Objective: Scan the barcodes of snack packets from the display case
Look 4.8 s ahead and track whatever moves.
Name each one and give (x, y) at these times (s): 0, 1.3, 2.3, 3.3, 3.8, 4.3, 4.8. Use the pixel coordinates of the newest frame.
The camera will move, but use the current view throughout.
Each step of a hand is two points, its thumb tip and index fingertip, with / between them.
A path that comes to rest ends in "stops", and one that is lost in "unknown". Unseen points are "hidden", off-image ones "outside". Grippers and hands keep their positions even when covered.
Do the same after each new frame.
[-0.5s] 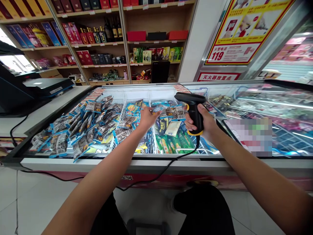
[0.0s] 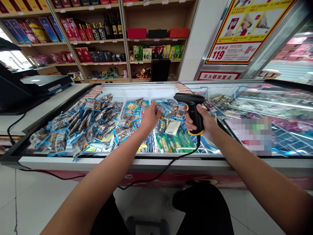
black and yellow barcode scanner: (193, 108) (193, 109) (186, 115) (186, 114) (188, 114) (192, 109) (191, 110)
blue-edged clear snack packet: (127, 121) (140, 107) (158, 109) (160, 108) (159, 108) (150, 102) hidden
left hand: (161, 110)/(160, 110) (140, 112)/(140, 108) (158, 112)/(155, 106) (159, 112)/(156, 106) (158, 111)/(155, 104) (148, 103)/(144, 99) (167, 114)/(165, 106)
right hand: (196, 103)/(187, 112) (195, 105)/(184, 111) (189, 113)/(182, 119) (188, 110)/(180, 118) (193, 110)/(184, 119) (192, 102)/(185, 111) (190, 104)/(187, 112)

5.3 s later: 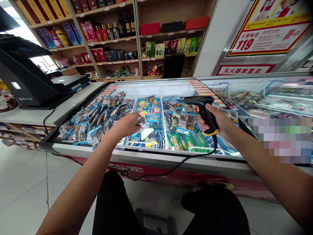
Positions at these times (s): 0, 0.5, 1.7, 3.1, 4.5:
blue-edged clear snack packet: (140, 122) (159, 104) (159, 106) (170, 116) (170, 116)
blue-edged clear snack packet: hidden hidden hidden (120, 96) (156, 108)
left hand: (140, 126)/(140, 123) (159, 103)/(158, 98) (161, 107)/(158, 99) (129, 104)/(126, 103) (155, 98)/(154, 98)
right hand: (202, 104)/(198, 113) (203, 108)/(199, 118) (203, 108)/(196, 117) (199, 108)/(196, 117) (201, 109)/(193, 120)

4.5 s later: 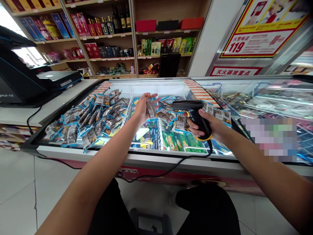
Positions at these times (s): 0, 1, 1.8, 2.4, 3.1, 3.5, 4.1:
black and yellow barcode scanner: (194, 114) (203, 108) (201, 109) (199, 111) (199, 110) (195, 116) (194, 117)
blue-edged clear snack packet: (151, 108) (158, 103) (173, 115) (173, 115) (173, 115) hidden hidden
left hand: (151, 97)/(149, 97) (157, 95)/(155, 100) (156, 115)/(165, 112) (122, 105)/(116, 104) (153, 109)/(154, 111) (149, 107)/(149, 110) (152, 108)/(152, 101)
right hand: (197, 110)/(189, 120) (208, 103)/(194, 112) (207, 104)/(192, 113) (204, 106)/(195, 115) (204, 107)/(192, 114) (198, 111)/(202, 128) (197, 112)/(195, 125)

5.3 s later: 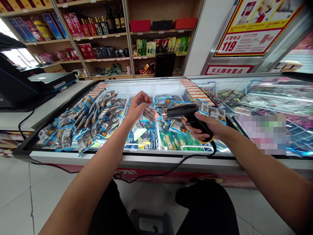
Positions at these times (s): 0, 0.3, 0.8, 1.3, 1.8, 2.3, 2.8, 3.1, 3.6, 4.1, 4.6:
black and yellow barcode scanner: (191, 117) (191, 117) (197, 108) (194, 109) (193, 111) (194, 110) (193, 110) (193, 112) (192, 114) (195, 110) (194, 110)
blue-edged clear snack packet: (151, 114) (152, 113) (152, 108) (170, 115) (170, 115) (170, 115) (170, 115) (170, 115) (170, 115) (170, 115) hidden
blue-edged clear snack packet: hidden hidden hidden hidden (108, 98) (118, 95) (132, 100) (142, 102) (144, 104) (146, 101) (156, 107)
left hand: (146, 108)/(144, 101) (145, 107)/(144, 101) (147, 106)/(147, 102) (156, 112)/(155, 110) (117, 110)/(116, 109) (116, 95)/(117, 97) (135, 84)/(137, 99) (146, 94)/(147, 99) (146, 97)/(150, 92) (151, 97)/(149, 95) (152, 106)/(150, 103)
right hand: (194, 113)/(185, 125) (194, 113)/(184, 124) (196, 101)/(192, 112) (195, 102)/(189, 112) (191, 104)/(188, 114) (193, 103)/(190, 114) (191, 105)/(187, 114) (194, 106)/(188, 117) (195, 110)/(185, 120) (197, 105)/(188, 116) (195, 104)/(192, 118)

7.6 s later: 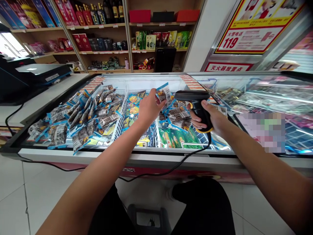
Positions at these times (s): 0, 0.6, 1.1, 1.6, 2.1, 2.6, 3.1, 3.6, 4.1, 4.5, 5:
black and yellow barcode scanner: (197, 106) (198, 106) (197, 107) (196, 108) (192, 113) (194, 113) (201, 105) (202, 105) (199, 106) (198, 87) (197, 92)
blue-edged clear snack packet: (164, 95) (164, 102) (164, 102) (164, 102) (164, 102) (164, 102) hidden hidden hidden hidden hidden
blue-edged clear snack packet: hidden hidden hidden (137, 99) (146, 106) (144, 104) (157, 99) (162, 104) stops
blue-edged clear snack packet: hidden hidden hidden hidden hidden hidden hidden hidden (108, 90) (108, 90) (115, 90)
left hand: (163, 102)/(160, 93) (129, 107)/(125, 107) (119, 122)/(120, 114) (136, 100)/(137, 93) (144, 95)/(137, 98) (141, 91)/(134, 97) (145, 92)/(146, 92) (156, 103)/(153, 97) (113, 102)/(111, 99) (107, 97)/(110, 98) (126, 95)/(126, 90)
right hand: (200, 100)/(191, 109) (199, 102)/(191, 111) (200, 102)/(193, 112) (198, 103)/(193, 114) (195, 111)/(186, 120) (199, 110)/(186, 119) (206, 100)/(192, 109) (207, 99)/(193, 109) (201, 100)/(190, 110) (202, 82)/(189, 88) (199, 89)/(189, 95)

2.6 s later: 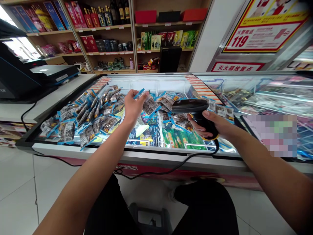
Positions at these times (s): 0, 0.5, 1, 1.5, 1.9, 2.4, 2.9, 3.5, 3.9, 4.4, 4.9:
black and yellow barcode scanner: (198, 114) (205, 106) (207, 106) (203, 106) (202, 87) (202, 92) (191, 102) (184, 107) (185, 108) (184, 109) (197, 99)
blue-edged clear snack packet: (148, 104) (161, 99) (166, 104) (166, 104) (166, 104) (166, 104) hidden hidden hidden hidden hidden
blue-edged clear snack packet: hidden hidden hidden (114, 90) (114, 90) (120, 90) (131, 92) (136, 95) (138, 96) (141, 97) (132, 99)
left hand: (145, 91)/(139, 97) (149, 92)/(150, 92) (159, 103)/(157, 97) (117, 101)/(116, 98) (112, 97)/(115, 98) (131, 95)/(130, 90) (120, 79)/(141, 95) (140, 88)/(145, 96) (145, 91)/(148, 97) (145, 94)/(140, 97) (141, 102)/(134, 97)
right hand: (203, 111)/(190, 119) (211, 100)/(197, 109) (212, 100)/(197, 109) (206, 101)/(194, 110) (207, 82)/(193, 89) (203, 90)/(194, 95) (188, 99)/(182, 105) (181, 106)/(178, 113) (183, 107)/(178, 114) (183, 108)/(179, 115) (195, 92)/(188, 101)

